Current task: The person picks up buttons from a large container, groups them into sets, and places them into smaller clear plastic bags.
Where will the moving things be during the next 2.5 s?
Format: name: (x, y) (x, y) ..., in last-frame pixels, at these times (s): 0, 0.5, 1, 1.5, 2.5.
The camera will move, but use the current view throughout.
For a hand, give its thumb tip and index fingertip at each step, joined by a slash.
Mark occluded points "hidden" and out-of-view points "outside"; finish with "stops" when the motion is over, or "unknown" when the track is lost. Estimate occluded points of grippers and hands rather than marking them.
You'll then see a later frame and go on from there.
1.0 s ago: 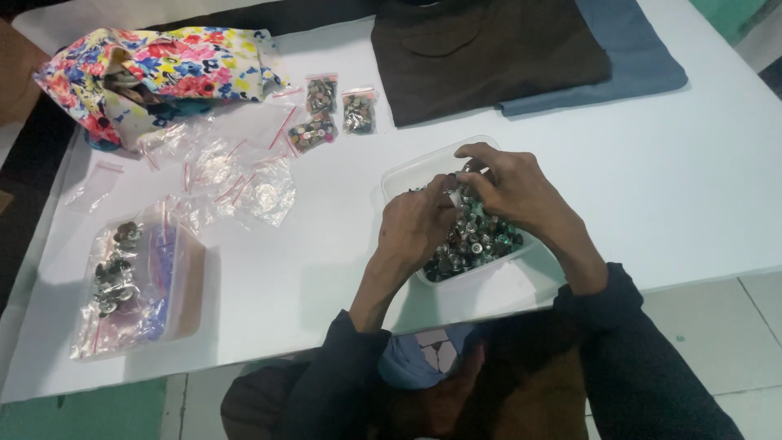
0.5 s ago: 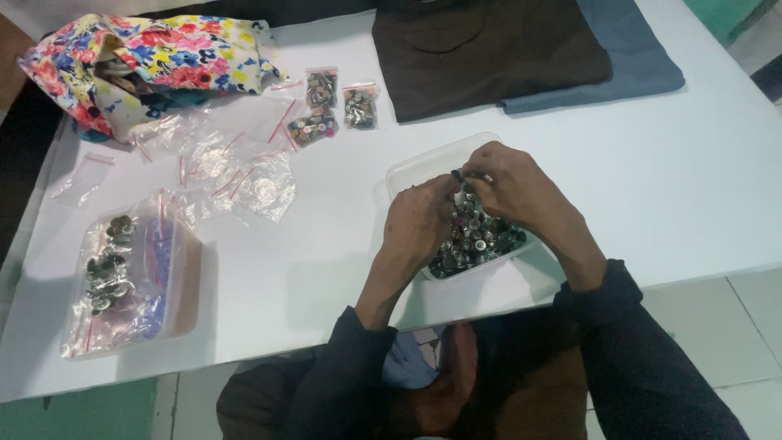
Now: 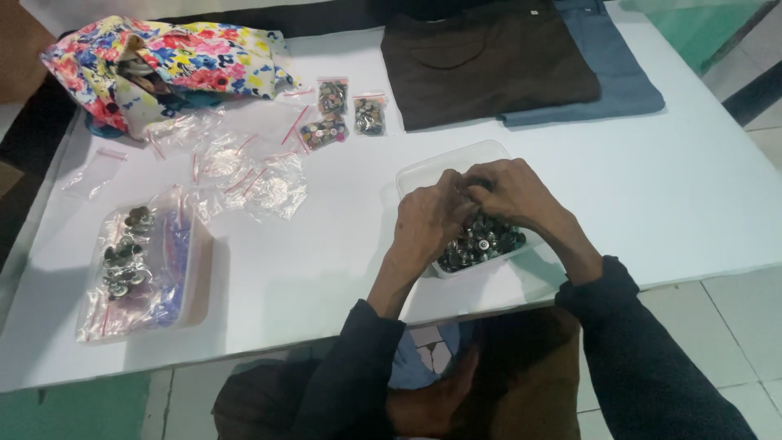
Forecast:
left hand: (461, 208)/(461, 188) (463, 210)/(467, 199) (458, 209)/(470, 203) (450, 209)/(461, 201) (442, 209)/(458, 201)
right hand: (467, 189)/(459, 186) (468, 194)/(452, 186) (475, 186)/(456, 174) (495, 210)/(490, 197) (487, 202)/(481, 192)

